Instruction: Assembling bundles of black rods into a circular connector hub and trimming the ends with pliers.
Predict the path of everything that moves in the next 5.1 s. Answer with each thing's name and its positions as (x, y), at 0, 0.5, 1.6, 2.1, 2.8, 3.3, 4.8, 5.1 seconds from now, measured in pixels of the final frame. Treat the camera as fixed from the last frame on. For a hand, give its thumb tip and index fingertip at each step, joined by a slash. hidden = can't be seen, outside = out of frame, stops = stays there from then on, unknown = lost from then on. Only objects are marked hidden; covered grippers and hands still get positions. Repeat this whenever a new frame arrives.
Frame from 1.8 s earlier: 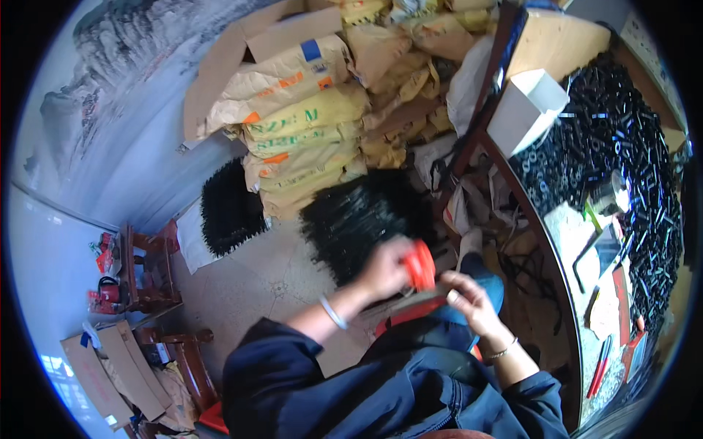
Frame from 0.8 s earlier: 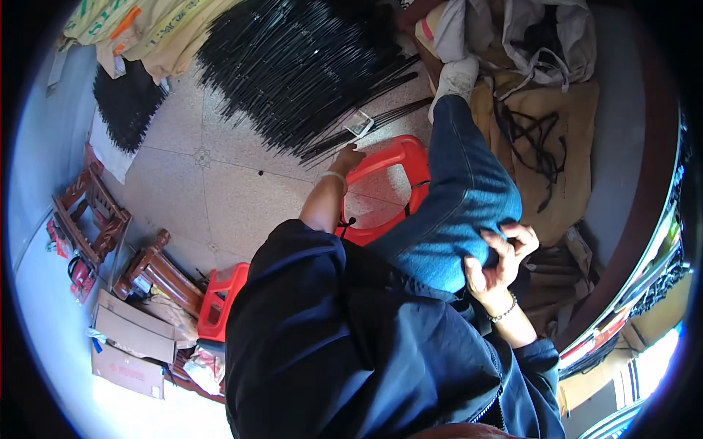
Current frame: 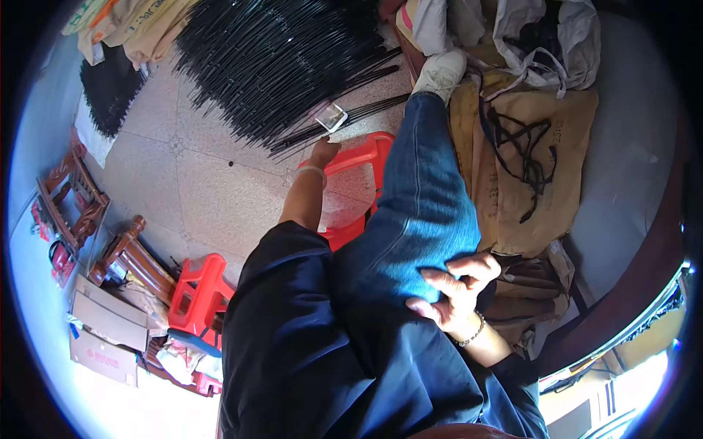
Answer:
empty clear snack wrapper: (331, 116) (331, 116) (335, 108) (332, 105) (286, 158) hidden hidden hidden
silver foil snack packet: (588, 354) (588, 354) (588, 354) (588, 354) (588, 354) (588, 354) (593, 343) (604, 402)
left hand: (341, 145)/(329, 137) (357, 136)/(348, 130) (335, 122)/(331, 119) (331, 120)/(336, 119) (292, 151)/(302, 151) unknown
right hand: (401, 307)/(419, 278) (405, 299)/(411, 285) (397, 312)/(400, 302) (400, 311)/(403, 300) (387, 293)/(407, 269) (414, 283)/(433, 269) (480, 383)/(486, 380) (479, 378)/(484, 375)

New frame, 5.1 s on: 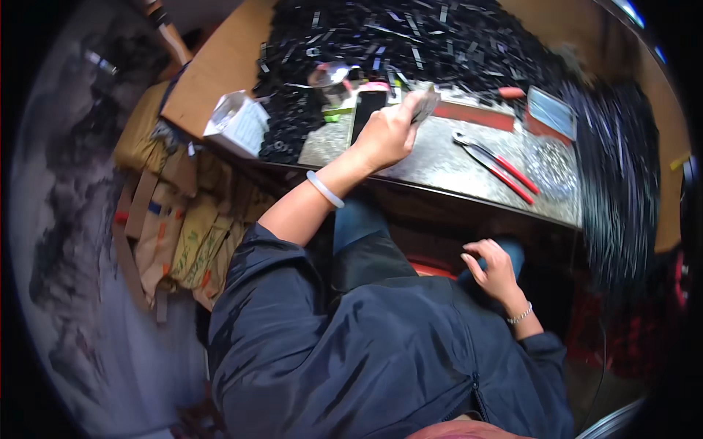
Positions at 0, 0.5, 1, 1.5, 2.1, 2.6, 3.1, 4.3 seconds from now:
silver foil snack packet: (424, 104) (245, 72) (246, 83) stops
snack packet with colorful dots: hidden (241, 62) (243, 69) (239, 49) (412, 179) (420, 228) (426, 239) (450, 184)
brown dried tofu snack: hidden hidden hidden hidden (407, 190) (418, 216) (427, 237) (448, 179)
left hand: (406, 120)/(410, 97) (244, 64)/(233, 60) (234, 60)/(233, 61) (230, 48)/(225, 49) (369, 165)/(377, 160) (419, 201)/(423, 192) (420, 205)/(427, 207) (431, 200)/(430, 191)
right hand: (464, 256)/(468, 251) (436, 248)/(439, 242) (407, 237)/(410, 229) (411, 240)/(415, 231) (435, 177)/(425, 159) (437, 212)/(437, 206) (443, 200)/(437, 209) (453, 207)/(454, 192)

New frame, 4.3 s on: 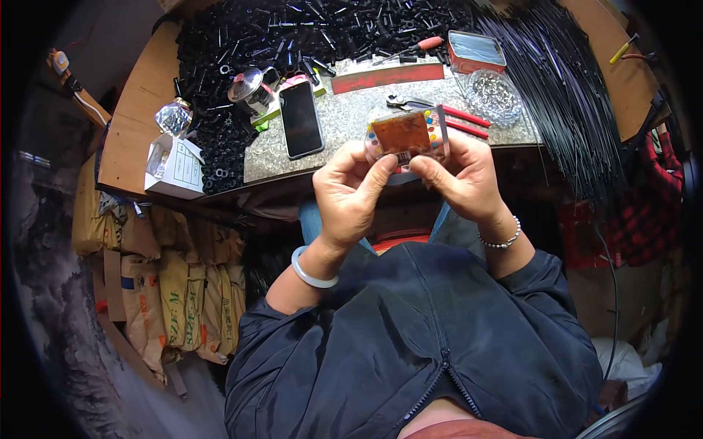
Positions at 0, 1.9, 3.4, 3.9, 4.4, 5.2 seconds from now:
snack packet with colorful dots: (405, 139) (448, 369) (258, 197) (163, 152) stops
brown dried tofu snack: (402, 134) hidden (420, 371) (420, 371) (420, 371) hidden
left hand: (392, 162)/(388, 153) (403, 336)/(396, 316) (229, 202)/(222, 203) (162, 164)/(154, 169) (201, 159)/(186, 152) (383, 195)/(384, 189)
right hand: (417, 160)/(413, 146) (434, 311)/(429, 299) (362, 219)/(354, 144) (421, 180)/(422, 138) (442, 178)/(440, 149) (585, 96)/(593, 93)

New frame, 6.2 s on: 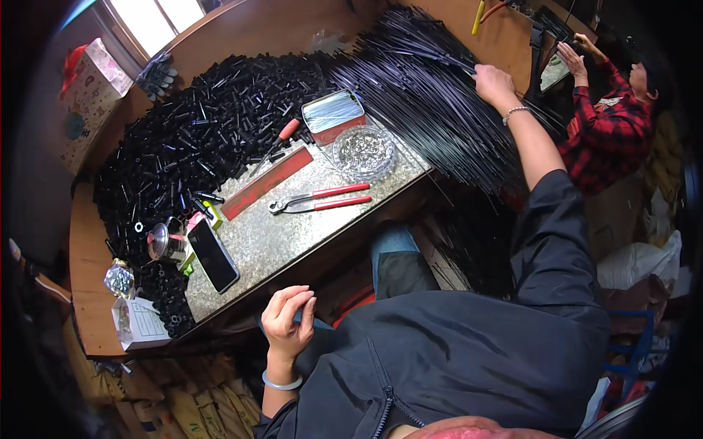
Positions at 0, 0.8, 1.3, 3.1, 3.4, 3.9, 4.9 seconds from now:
bundle of black rods: (445, 59) (465, 49) (407, 37) (254, 255) (250, 255) (243, 261) (220, 221)
left hand: (309, 297)/(309, 295) (316, 304)/(314, 301) (319, 268)/(291, 239) (212, 214)/(222, 182) (213, 214)/(221, 184) (214, 222)/(215, 189) (236, 199)/(224, 159)
right hand: (474, 74)/(481, 75) (503, 68)/(511, 70) (428, 62)/(438, 65) (479, 84)/(486, 88) (488, 66)/(496, 69) (524, 27)/(532, 30) (464, 74)/(461, 91)

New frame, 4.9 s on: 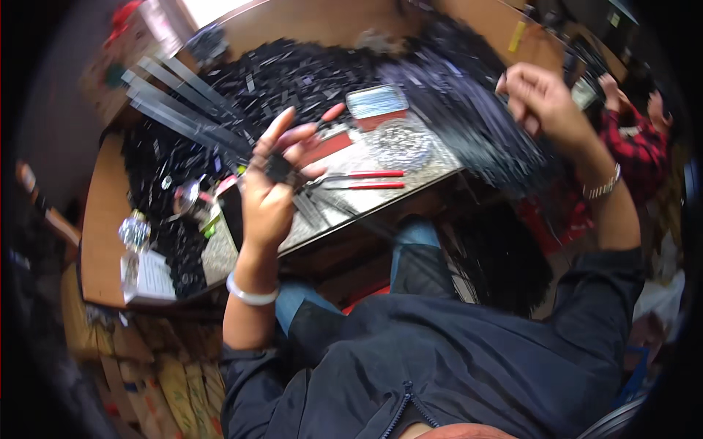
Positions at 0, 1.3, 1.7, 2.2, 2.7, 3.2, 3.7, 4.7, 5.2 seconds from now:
bundle of black rods: (275, 167) (342, 169) (306, 194) (332, 227) stops
red-handled pliers: (354, 181) (354, 181) (354, 181) (356, 176) (369, 175) (374, 178) stops
thin metal wire: hidden hidden hidden hidden hidden (382, 105) (311, 135) (315, 141) (315, 141)
left hand: (298, 148)/(290, 112) (299, 161)/(303, 147) (319, 219)/(319, 168) (342, 240)/(357, 224) (346, 241)/(365, 224) (344, 239)/(366, 223) stops
right hand: (511, 79)/(506, 94) (403, 251)/(399, 259) (365, 243)/(365, 244) (362, 185)/(364, 169) (380, 170)/(386, 159) (385, 104)/(388, 100) (324, 125)/(325, 123) (326, 132)/(327, 131) (326, 133)/(327, 131)

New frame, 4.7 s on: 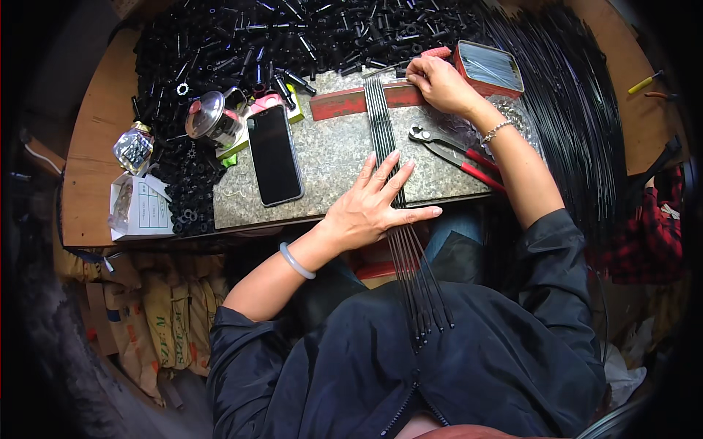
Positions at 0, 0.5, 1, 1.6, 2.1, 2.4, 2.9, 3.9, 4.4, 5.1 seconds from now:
thin metal wire: (393, 81) (394, 81) (385, 80) (375, 82) (390, 50) hidden hidden hidden hidden hidden
thin metal wire: hidden hidden hidden hidden hidden (479, 67) (393, 68) (387, 77) (387, 77) (384, 84)
right hand: (412, 76)/(412, 74) (411, 76)/(413, 74) (400, 78)/(397, 75) (392, 78)/(387, 76) (405, 55)/(405, 47) (490, 72)/(492, 68) (415, 64)/(416, 61) (401, 72)/(405, 74) (402, 72)/(406, 73) (395, 76)/(400, 77)

